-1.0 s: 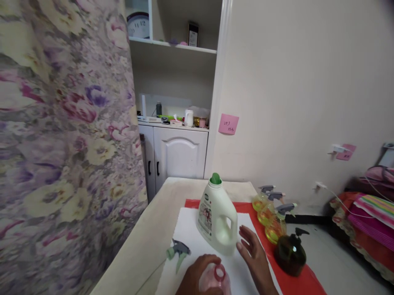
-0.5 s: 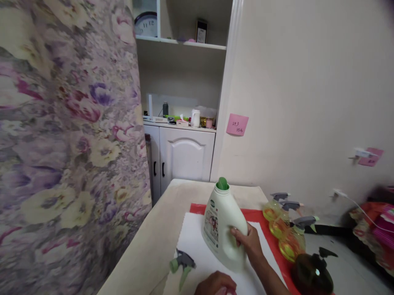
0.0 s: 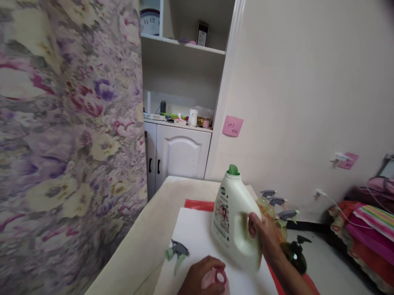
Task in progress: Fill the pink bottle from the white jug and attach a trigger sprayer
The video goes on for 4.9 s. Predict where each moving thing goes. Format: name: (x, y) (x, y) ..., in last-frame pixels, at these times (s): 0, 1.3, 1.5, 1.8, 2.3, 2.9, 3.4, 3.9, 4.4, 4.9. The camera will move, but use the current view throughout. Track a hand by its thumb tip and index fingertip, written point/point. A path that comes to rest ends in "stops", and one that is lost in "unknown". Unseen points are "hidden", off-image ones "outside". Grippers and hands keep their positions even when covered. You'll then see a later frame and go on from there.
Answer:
white detergent jug with green spout: (236, 221) hidden hidden hidden (291, 291) (298, 289) (302, 288) (303, 288) stops
translucent pink bottle: (216, 284) outside stops
left hand: (221, 288)/(226, 273) (228, 277)/(232, 267) (229, 276)/(233, 267) (229, 276)/(234, 269) (231, 275)/(235, 270) (231, 276)/(236, 266) (233, 275)/(237, 264) (233, 275)/(237, 265) (233, 276)/(237, 266) (234, 275)/(237, 268)

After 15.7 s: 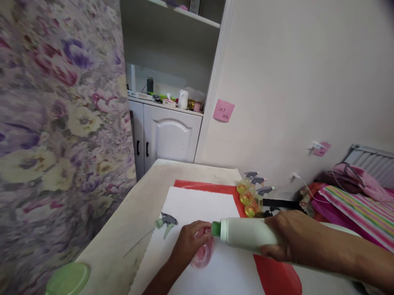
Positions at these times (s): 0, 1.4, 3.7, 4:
white detergent jug with green spout: (267, 235) (264, 254) (201, 191) (201, 191)
gray and green trigger sprayer: (167, 220) (167, 220) (167, 220) (170, 210)
left hand: (212, 236)/(215, 230) (211, 232)/(215, 229) (158, 226)/(162, 223) (165, 215)/(164, 212)
right hand: (267, 248)/(270, 241) (267, 258)/(272, 259) unknown

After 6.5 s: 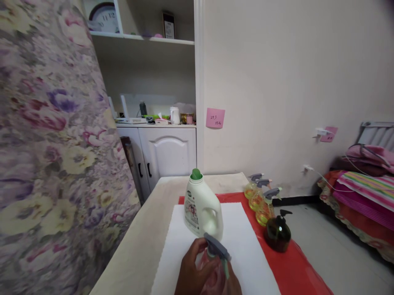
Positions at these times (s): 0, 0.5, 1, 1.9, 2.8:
left hand: (215, 260)/(213, 244) (211, 255)/(215, 246) (211, 255)/(211, 245) (213, 252)/(216, 254) (212, 257)/(210, 243)
right hand: (208, 288)/(212, 254) (209, 292)/(215, 250) (207, 287)/(215, 251) (216, 265)/(217, 251) unknown

